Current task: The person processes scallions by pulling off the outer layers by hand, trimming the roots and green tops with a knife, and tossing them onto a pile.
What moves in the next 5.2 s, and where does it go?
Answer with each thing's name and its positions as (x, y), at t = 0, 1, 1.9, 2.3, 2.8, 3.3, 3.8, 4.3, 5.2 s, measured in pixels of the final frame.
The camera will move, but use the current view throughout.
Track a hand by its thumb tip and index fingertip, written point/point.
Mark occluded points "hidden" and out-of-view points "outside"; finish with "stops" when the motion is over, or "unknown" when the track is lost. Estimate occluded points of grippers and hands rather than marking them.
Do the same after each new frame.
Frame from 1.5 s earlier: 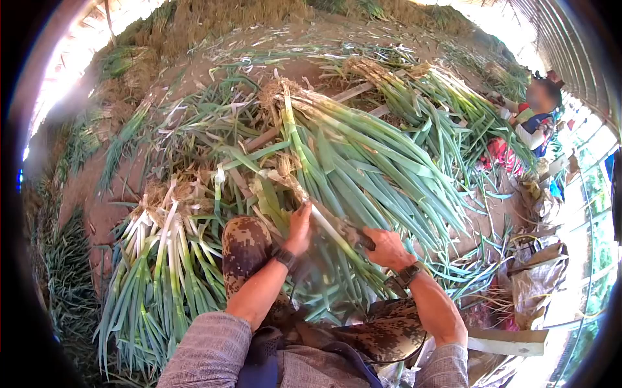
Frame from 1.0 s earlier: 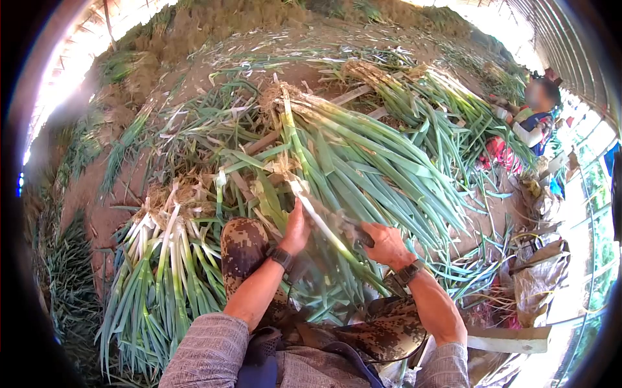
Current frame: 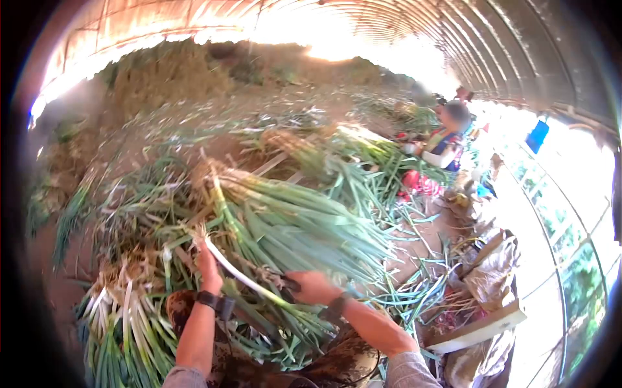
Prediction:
knife with a dark handle: (274, 278) (279, 271) (282, 276) (273, 255) (271, 246) (277, 278) (283, 294) (284, 295) (279, 275)
slender scallion: (267, 294) (274, 298) (62, 265) hidden hidden hidden hidden hidden hidden
leafy scallion: (233, 229) (233, 229) (233, 229) (233, 229) (235, 229) (249, 268) (251, 278) (253, 278) (253, 268)
left hand: (202, 236)/(214, 246) (263, 281)/(261, 282) (65, 246)/(59, 229) (210, 225)/(210, 228) (232, 217)/(228, 222) (253, 272)/(251, 272) (259, 283)/(256, 282) (259, 283)/(256, 280) (249, 255)/(247, 258)
right hand: (294, 287)/(287, 275) (298, 283)/(290, 271) (299, 290)/(293, 275) (286, 267)/(285, 258) (286, 260)/(286, 254) (295, 290)/(296, 282) (304, 306)/(302, 295) (304, 302)/(301, 295) (294, 288)/(297, 280)

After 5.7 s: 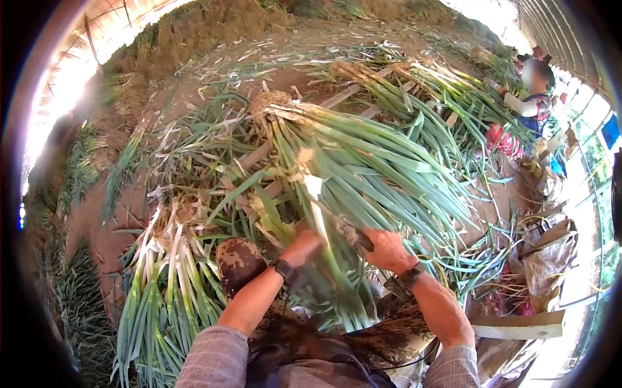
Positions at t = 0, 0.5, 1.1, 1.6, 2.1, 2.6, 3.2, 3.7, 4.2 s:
knife with a dark handle: (348, 231) (350, 234) (346, 230) (342, 223) (336, 233) (355, 218) (407, 161) (404, 144) (419, 194)
leafy scallion: (328, 250) (326, 250) (328, 257) (323, 255) (227, 201) (80, 221) hidden hidden hidden
bunch of unpeeled scallions: (371, 144) (371, 144) (371, 144) (371, 144) (371, 144) (371, 144) (350, 143) (351, 147) (363, 204)
left hand: (324, 239)/(325, 239) (326, 238)/(326, 239) (330, 242)/(329, 244) (323, 242)/(327, 245) (180, 142)/(186, 148) (75, 168)/(70, 166) (333, 121)/(327, 124) (359, 126)/(343, 135) (391, 221)/(387, 206)
right hand: (364, 245)/(364, 232) (372, 248)/(371, 237) (367, 246)/(368, 234) (360, 237)/(360, 227) (360, 249)/(355, 235) (369, 236)/(366, 221) (425, 179)/(425, 172) (419, 155)/(414, 146) (433, 208)/(430, 197)

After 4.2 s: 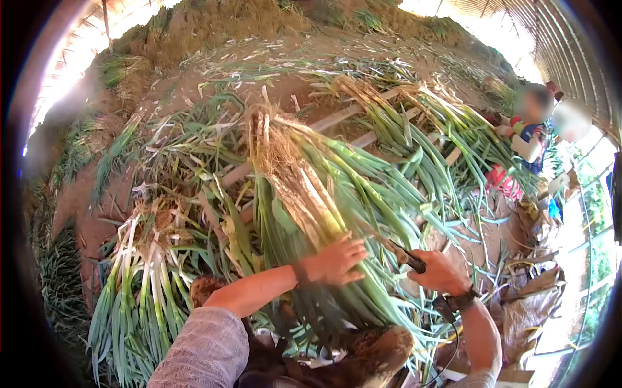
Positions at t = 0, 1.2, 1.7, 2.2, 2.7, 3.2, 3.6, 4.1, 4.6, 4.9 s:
knife with a dark handle: (398, 252) (357, 268) (374, 280) (372, 290) (372, 300) (366, 300) (359, 294) (361, 299) (373, 293) (390, 290)
thick scallion: hidden (317, 258) (321, 232) (321, 254) (331, 261) (321, 247) (321, 249) (321, 250) (329, 263) (338, 270)
left hand: (364, 273)/(363, 254) (305, 283)/(302, 276) (320, 207)/(306, 206) (306, 230)/(314, 234) (333, 263)/(342, 264) (307, 219)/(316, 223) (307, 217)/(315, 219) (314, 228)/(311, 225) (334, 266)/(342, 265) (328, 253)/(338, 252)
right hand: (411, 271)/(410, 257) (364, 293)/(367, 274) (385, 299)/(387, 285) (389, 311)/(389, 299) (384, 317)/(387, 301) (382, 314)/(381, 303) (373, 313)/(375, 296) (378, 313)/(376, 300) (382, 309)/(385, 294) (392, 307)/(398, 289)

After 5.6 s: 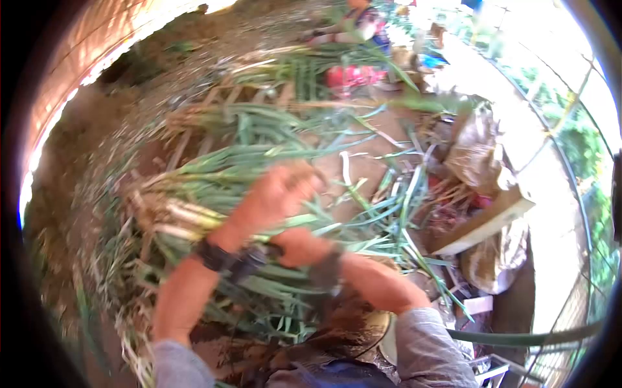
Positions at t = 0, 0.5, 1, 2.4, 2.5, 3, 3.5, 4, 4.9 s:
knife with a dark handle: (267, 249) (263, 253) (264, 251) (271, 260) (277, 265) (234, 248) (215, 249) (226, 243) (180, 189)
thick scallion: (209, 239) (209, 239) (217, 248) (202, 262) (201, 265) (224, 264) (217, 266) (203, 275) (197, 309)
left hand: (317, 182)/(321, 183) (197, 254)/(200, 251) (217, 248)/(223, 249) (181, 237)/(185, 233) (185, 240)/(190, 234) (225, 254)/(229, 250) (220, 253)/(227, 249) (175, 248)/(177, 247) (171, 294)/(193, 292)
right hand: (280, 249)/(271, 239) (285, 255)/(282, 245) (290, 255)/(285, 245) (293, 266)/(283, 250) (299, 272)/(287, 256) (252, 253)/(245, 241) (230, 253)/(220, 241) (242, 248)/(240, 239) (193, 207)/(197, 197)

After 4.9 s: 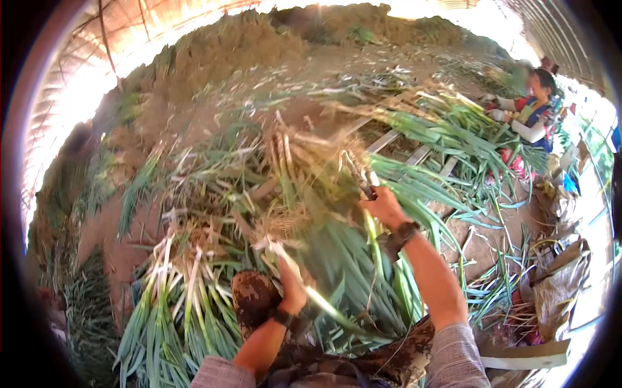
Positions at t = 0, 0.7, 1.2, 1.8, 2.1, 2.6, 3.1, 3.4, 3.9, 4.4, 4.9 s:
knife with a dark handle: (358, 176) (354, 250) (377, 285) (372, 293) (367, 297) (358, 296) (356, 296) (360, 300) (365, 281) (360, 303) (359, 301)
bunch of unpeeled scallions: (377, 228) (384, 251) stops
thick scallion: (316, 296) (327, 282) (312, 257) (300, 248) (286, 230) (297, 236) (307, 242) (309, 243) (319, 238) (306, 244) (311, 248)
left hand: (278, 254)/(300, 267) (277, 220)/(302, 231) (287, 206)/(291, 204) (297, 211)/(298, 216) (266, 188)/(279, 196) (286, 194)/(292, 199) (299, 204)/(303, 209) (303, 205)/(305, 210) (311, 208)/(319, 212) (293, 203)/(301, 208) (311, 219)/(311, 222)
right hand: (362, 200)/(367, 193) (367, 267)/(365, 251) (395, 295)/(390, 287) (394, 303)/(391, 293) (385, 302)/(383, 288) (381, 304)/(380, 294) (379, 305)/(376, 295) (381, 307)/(380, 298) (379, 291)/(381, 280) (384, 314)/(382, 304) (382, 313)/(381, 305)

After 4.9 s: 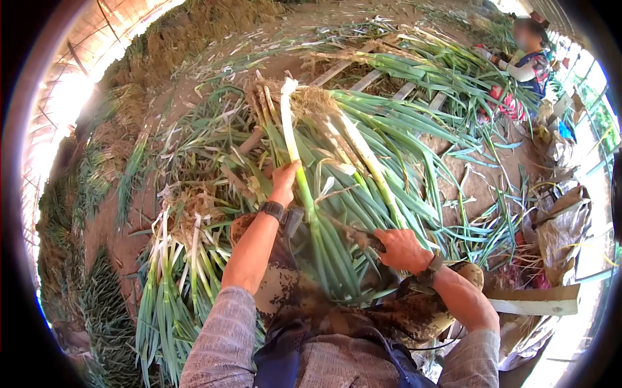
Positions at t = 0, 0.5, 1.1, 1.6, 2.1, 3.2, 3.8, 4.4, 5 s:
knife with a dark handle: (358, 237) (355, 242) (354, 229) (382, 198) (370, 240) (364, 237) (356, 237) (358, 234) (358, 232)
thick scallion: (303, 189) (301, 192) (301, 182) (311, 186) (309, 199) stops
left hand: (299, 159)/(300, 162) (294, 159)/(293, 162) (290, 151)/(292, 152) (303, 158)/(306, 162) (295, 163)/(302, 164) (294, 178)/(300, 178) (289, 174)/(303, 176) (289, 173)/(297, 175) (299, 185)/(297, 184)
right hand: (383, 247)/(381, 238) (380, 252)/(376, 238) (377, 240)/(376, 229) (384, 215)/(388, 208) (391, 250)/(388, 237) (389, 249)/(385, 236) (381, 250)/(376, 231) (382, 244)/(378, 231) (380, 241)/(377, 232)

